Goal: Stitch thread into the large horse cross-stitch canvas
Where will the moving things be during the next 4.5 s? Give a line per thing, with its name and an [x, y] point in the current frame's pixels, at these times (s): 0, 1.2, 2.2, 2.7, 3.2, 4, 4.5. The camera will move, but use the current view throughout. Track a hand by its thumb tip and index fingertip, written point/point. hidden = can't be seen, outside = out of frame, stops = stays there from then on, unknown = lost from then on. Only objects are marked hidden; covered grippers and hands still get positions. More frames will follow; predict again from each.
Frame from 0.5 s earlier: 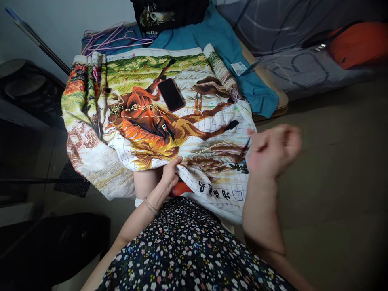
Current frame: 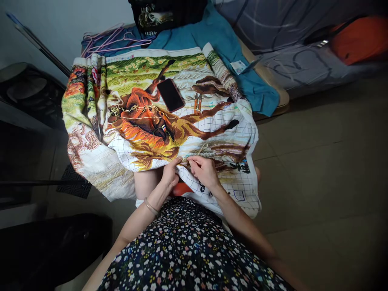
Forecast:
needle with pale yellow thread: [187, 160] [184, 162] [210, 141] [372, 119] [361, 95] [186, 160] [184, 161]
right hand: [190, 161]/[185, 160] [184, 162]/[184, 164] [207, 141]/[207, 144] [356, 119]/[344, 125] [317, 105]/[318, 114] [189, 161]/[185, 163] [186, 162]/[186, 164]

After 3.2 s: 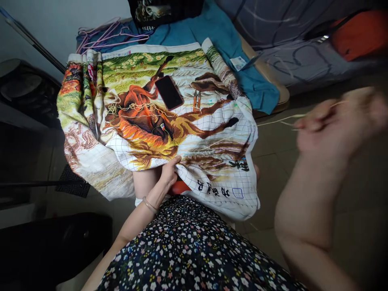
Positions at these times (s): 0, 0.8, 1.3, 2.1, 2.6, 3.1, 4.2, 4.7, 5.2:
needle with pale yellow thread: [367, 91] [186, 159] [184, 160] [182, 161] [182, 162] [182, 161] [339, 124] [187, 160] [186, 159]
right hand: [320, 102]/[321, 112] [189, 160]/[184, 162] [186, 161]/[185, 163] [184, 160]/[182, 161] [185, 161]/[183, 162] [184, 161]/[183, 162] [317, 119]/[312, 131] [191, 161]/[188, 161] [189, 161]/[184, 160]

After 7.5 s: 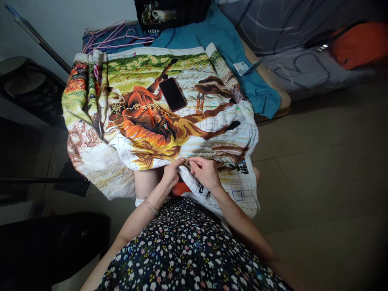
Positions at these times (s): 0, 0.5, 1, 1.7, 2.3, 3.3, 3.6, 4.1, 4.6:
needle with pale yellow thread: [188, 160] [187, 160] [184, 161] [185, 159] [377, 143] [187, 160] [186, 161] stops
right hand: [191, 162]/[186, 161] [190, 161]/[186, 162] [186, 162]/[185, 164] [187, 159]/[187, 157] [334, 138]/[332, 146] [190, 161]/[185, 161] [188, 162]/[186, 164] [185, 162]/[184, 164] [186, 159]/[186, 158]

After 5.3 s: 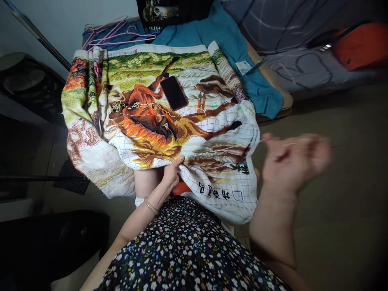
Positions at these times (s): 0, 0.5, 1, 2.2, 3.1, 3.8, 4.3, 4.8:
needle with pale yellow thread: [321, 139] [188, 160] [187, 159] [183, 161] [228, 148] [187, 159] [186, 159] [182, 161]
right hand: [300, 137]/[299, 146] [191, 162]/[186, 161] [190, 161]/[185, 161] [186, 160]/[185, 161] [221, 150]/[222, 153] [190, 161]/[185, 160] [187, 161]/[185, 163] [184, 162]/[184, 162]

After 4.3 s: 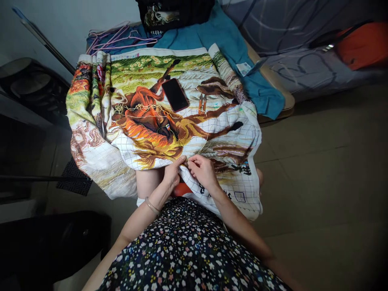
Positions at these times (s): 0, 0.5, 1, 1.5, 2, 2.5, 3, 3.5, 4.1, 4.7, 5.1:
needle with pale yellow thread: [187, 160] [184, 161] [185, 157] [350, 134] [188, 161] [188, 160] [185, 161] [183, 161] [183, 161] [185, 155] [372, 128]
right hand: [188, 162]/[187, 164] [185, 163]/[185, 163] [186, 157]/[185, 154] [317, 131]/[314, 140] [191, 162]/[186, 161] [190, 161]/[185, 163] [186, 162]/[186, 164] [185, 162]/[184, 164] [185, 161]/[184, 163] [188, 153]/[188, 156] [335, 128]/[323, 132]

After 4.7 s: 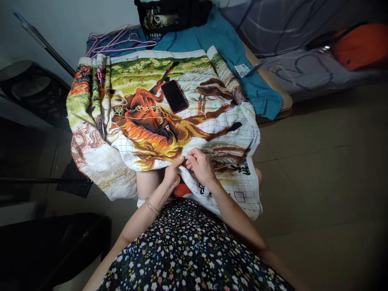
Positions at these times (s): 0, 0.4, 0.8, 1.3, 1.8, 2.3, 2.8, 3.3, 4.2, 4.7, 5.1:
needle with pale yellow thread: [186, 156] [369, 128] [190, 161] [189, 160] [188, 159] [184, 163] [185, 160] [273, 137] [189, 160] [188, 161] [185, 163]
right hand: [188, 154]/[188, 156] [333, 128]/[321, 132] [191, 162]/[188, 161] [191, 161]/[186, 161] [190, 161]/[187, 159] [187, 163]/[186, 165] [187, 160]/[188, 159] [263, 136]/[257, 140] [192, 161]/[187, 161] [189, 162]/[189, 163] [187, 163]/[187, 166]

